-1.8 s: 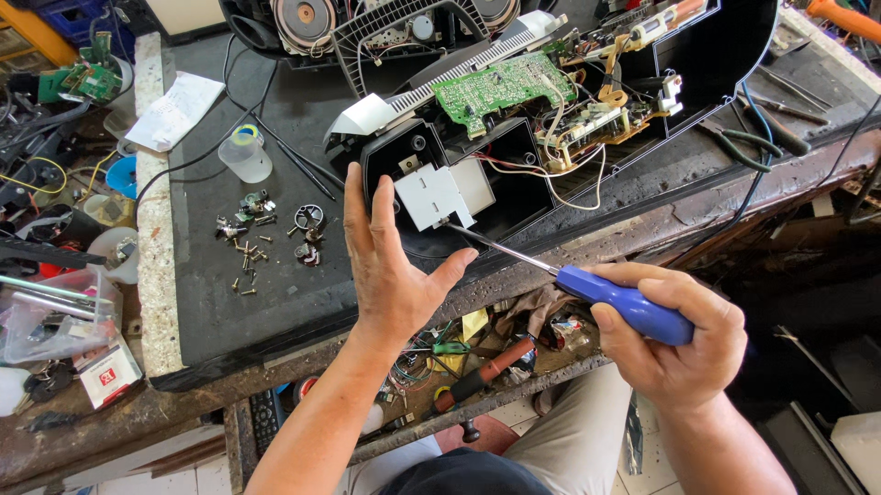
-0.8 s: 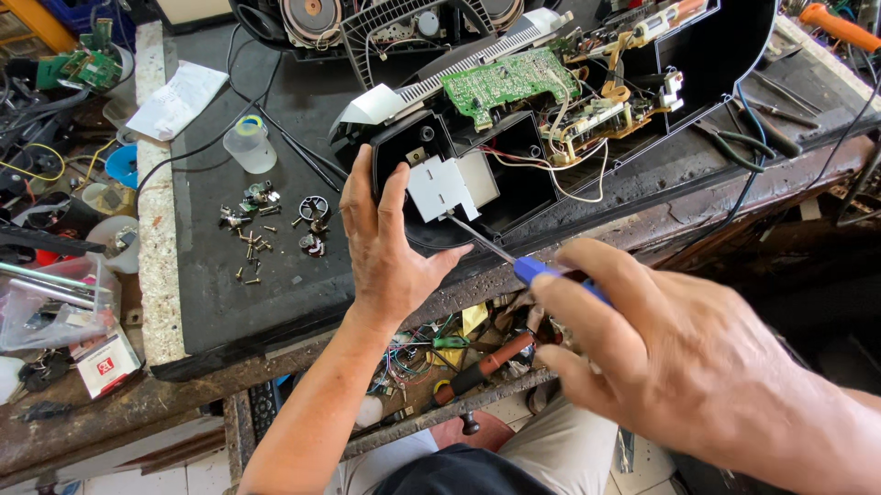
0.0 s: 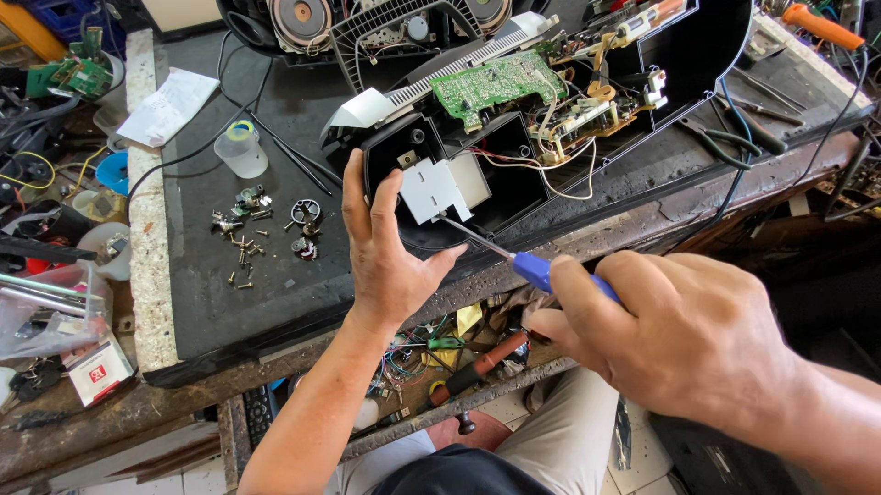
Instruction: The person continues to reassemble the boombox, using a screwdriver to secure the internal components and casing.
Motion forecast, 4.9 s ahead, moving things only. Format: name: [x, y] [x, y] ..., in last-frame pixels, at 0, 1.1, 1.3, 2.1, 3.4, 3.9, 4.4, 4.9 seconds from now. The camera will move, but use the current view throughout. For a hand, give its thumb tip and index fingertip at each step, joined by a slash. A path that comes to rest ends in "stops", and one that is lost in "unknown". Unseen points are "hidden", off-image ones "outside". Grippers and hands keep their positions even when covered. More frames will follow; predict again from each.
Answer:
blue-handled screwdriver: [534, 269] [546, 270] [545, 259] [536, 268] [525, 272] [550, 252] [541, 271] [741, 302]
black boombox rear casing with electronics: [548, 118] [550, 117] [545, 120] [540, 122] [539, 115] [541, 115] [547, 116] [560, 138]
left hand: [462, 242]/[399, 179] [469, 241]/[405, 180] [467, 238]/[402, 180] [435, 245]/[382, 176] [460, 241]/[381, 166] [462, 240]/[381, 168] [467, 242]/[388, 171] [477, 244]/[393, 170]
right hand: [531, 333]/[564, 282] [576, 314]/[575, 292] [567, 317]/[583, 258] [556, 312]/[560, 283] [538, 310]/[558, 290] [559, 301]/[590, 237] [578, 321]/[568, 295] [766, 317]/[794, 291]

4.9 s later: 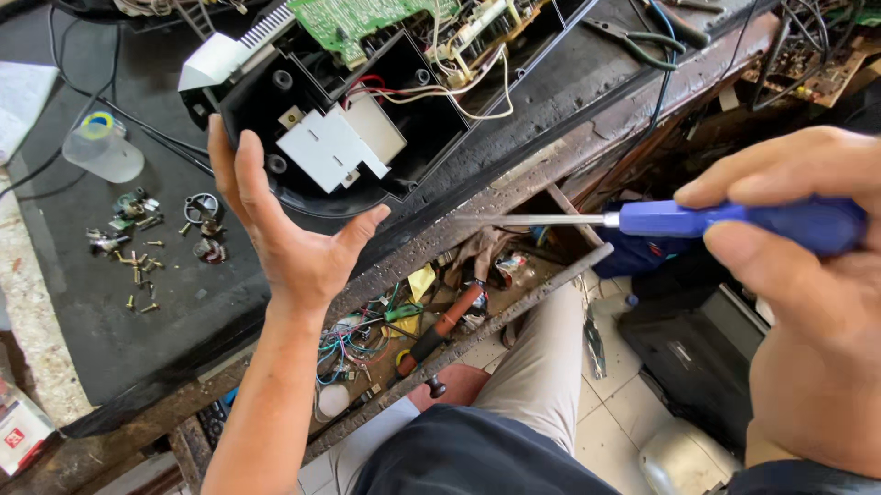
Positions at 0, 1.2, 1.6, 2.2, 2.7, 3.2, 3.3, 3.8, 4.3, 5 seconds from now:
blue-handled screwdriver: [668, 220] [485, 257] stops
black boombox rear casing with electronics: [447, 62] [490, 67] [430, 35] [469, 18] [475, 13] [505, 20] [498, 20] [486, 36] [471, 40] [489, 30]
green circuit board: [365, 14] [382, 79] [327, 21] [380, 13] stops
boombox top panel with silver strip and handle: [268, 28] [333, 46] outside outside stops
red and white wires: [443, 94] [443, 94] [443, 94] [443, 94] [457, 93] [479, 105] [472, 105] [419, 104] [391, 103] [385, 105]
left hand: [383, 208]/[250, 139] [298, 220]/[277, 199] [245, 210]/[221, 205] [395, 132]/[390, 93] [374, 118]/[376, 95] [397, 149]/[401, 101] [383, 129]/[382, 84] [359, 107]/[340, 81] [355, 108]/[336, 90] [353, 107]/[340, 93]

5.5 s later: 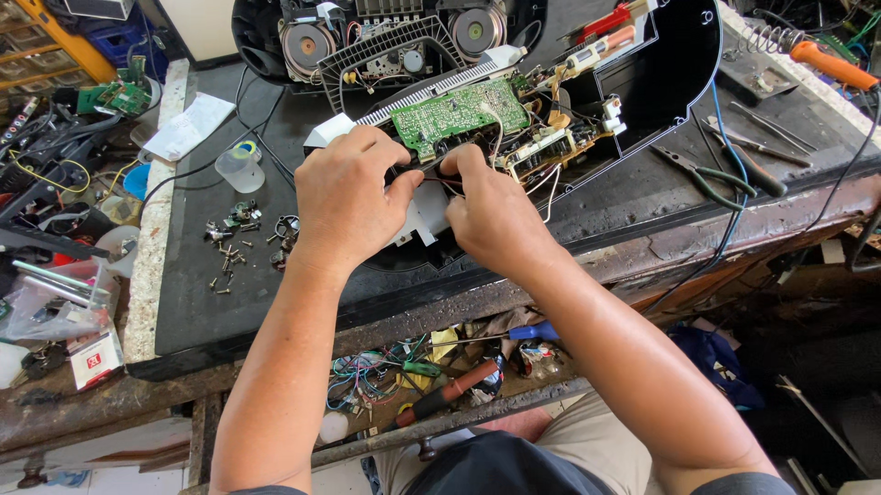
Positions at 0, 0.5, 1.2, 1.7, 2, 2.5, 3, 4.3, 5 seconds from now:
black boombox rear casing with electronics: [526, 138] [539, 137] [529, 122] [525, 119] [529, 123] [541, 136] [558, 152] stops
red and white wires: [438, 175] [495, 193] [491, 184] [489, 183] [491, 193] [493, 210] [503, 228] [503, 236] [503, 237]
left hand: [416, 177]/[405, 164] [424, 173]/[420, 141] [468, 200]/[455, 172] [469, 181]/[457, 182] [482, 202]/[466, 192] [486, 195]/[478, 199] [505, 210]/[501, 214] [519, 224]/[508, 216] [508, 230]/[504, 224]
right hand: [457, 200]/[451, 171] [448, 224]/[427, 202] [532, 193]/[536, 170] [522, 178]/[529, 176] [519, 185]/[529, 186] [512, 211]/[523, 196] [531, 222]/[536, 209] [523, 249]/[531, 233] [533, 244]/[535, 238]

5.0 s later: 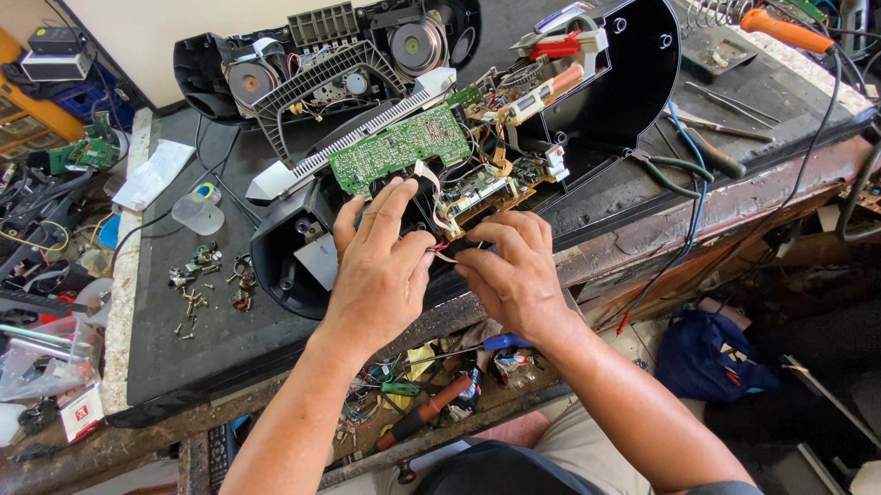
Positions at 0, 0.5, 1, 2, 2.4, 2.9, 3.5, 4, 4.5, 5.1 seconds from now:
red and white wires: [443, 254] [439, 249] [440, 251] [435, 250] [440, 242] [439, 236] [440, 233] [446, 238] [449, 232] [440, 233]
left hand: [433, 252]/[426, 247] [431, 258]/[429, 231] [435, 247]/[428, 241] [430, 245]/[412, 251] [427, 235]/[411, 247] [421, 226]/[411, 246] [429, 225]/[412, 242] [431, 221]/[417, 242] [428, 219]/[410, 233] [429, 231]/[417, 240]
right hand: [456, 264]/[460, 257] [452, 254]/[451, 247] [451, 253]/[452, 244] [445, 248]/[453, 242] [454, 248]/[463, 237] [454, 237]/[461, 234] [453, 232]/[464, 233] [455, 230]/[467, 231] [485, 284]/[478, 268] [448, 258]/[450, 229]

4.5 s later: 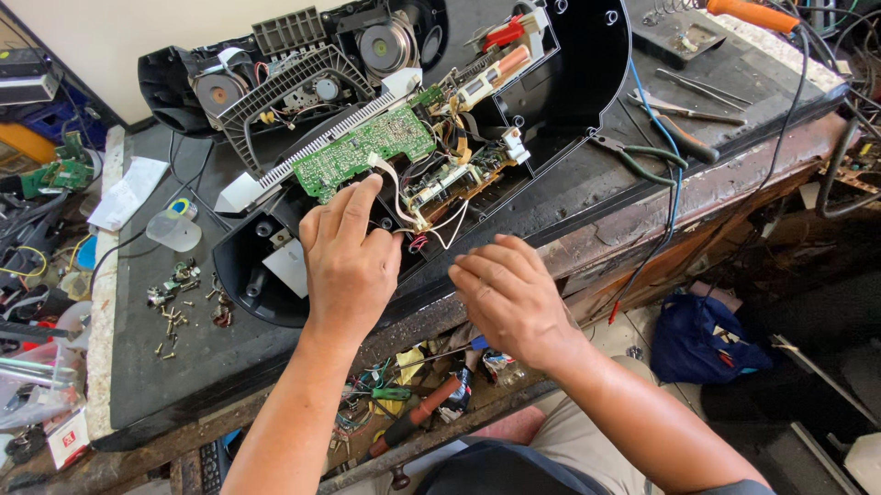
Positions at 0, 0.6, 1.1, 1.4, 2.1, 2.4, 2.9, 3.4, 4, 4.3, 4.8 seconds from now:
black boombox rear casing with electronics: [432, 165] [437, 167] [441, 169] [442, 171] [440, 166] [440, 166] [436, 162] [435, 164] [442, 169] [445, 181] [443, 182]
red and white wires: [421, 237] [409, 239] [405, 243] [406, 242] [404, 236] [405, 237] [409, 231] [406, 225] [433, 225] [436, 232] [410, 228]
left hand: [399, 225]/[381, 241] [400, 237]/[387, 247] [411, 240]/[394, 248] [409, 235]/[398, 248] [396, 227]/[393, 245] [396, 229]/[389, 243] [400, 235]/[398, 201] [396, 230]/[393, 204] stops
right hand: [459, 288]/[451, 272] [422, 263]/[422, 234] [414, 244]/[427, 243] [413, 243]/[428, 241] [416, 236]/[432, 237] [414, 233]/[434, 238] [419, 233]/[440, 229] [413, 231]/[434, 233] [479, 279]/[474, 255] [440, 307]/[430, 256] [412, 296]/[420, 247]

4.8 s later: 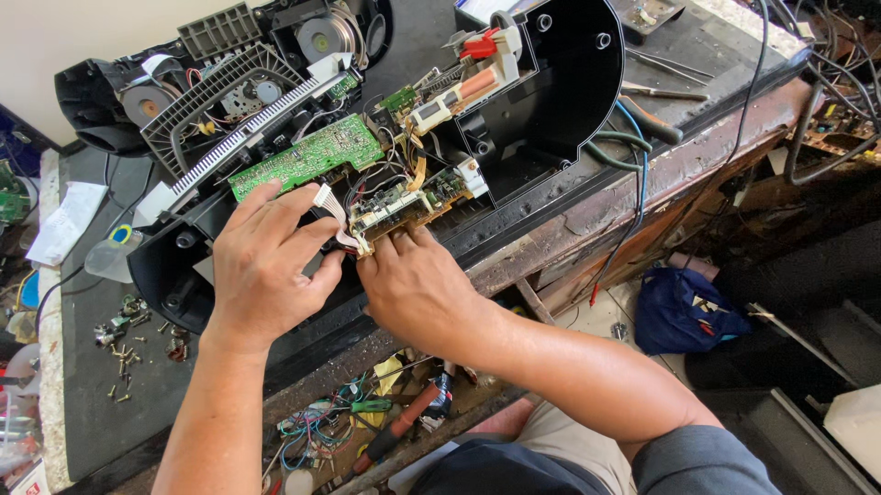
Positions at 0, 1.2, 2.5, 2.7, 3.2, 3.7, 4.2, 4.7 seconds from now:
black boombox rear casing with electronics: [392, 186] [410, 204] [427, 208] [429, 217] [407, 187] [377, 206] stops
green circuit board: [307, 158] [288, 189] [235, 176] [235, 176] [235, 176] [250, 177] [247, 134] [299, 207]
boombox top panel with silver strip and handle: [248, 133] [249, 172] [263, 113] [266, 115] [264, 100] [271, 118] [255, 97] [240, 103]
red and white wires: [352, 245] [331, 272] stops
left hand: [343, 240]/[337, 221] [114, 244]/[177, 224] [179, 155]/[144, 163] [179, 150]/[137, 154] [178, 132]/[133, 126] [201, 170]/[136, 151] [167, 128]/[123, 118] [138, 141]/[98, 141]
right hand: [373, 310]/[375, 257] [659, 38]/[609, 31] [625, 97]/[590, 81] [624, 100]/[598, 81] [591, 76]/[578, 51] [342, 183]/[321, 122] [354, 159]/[323, 80] [388, 147]/[347, 136]

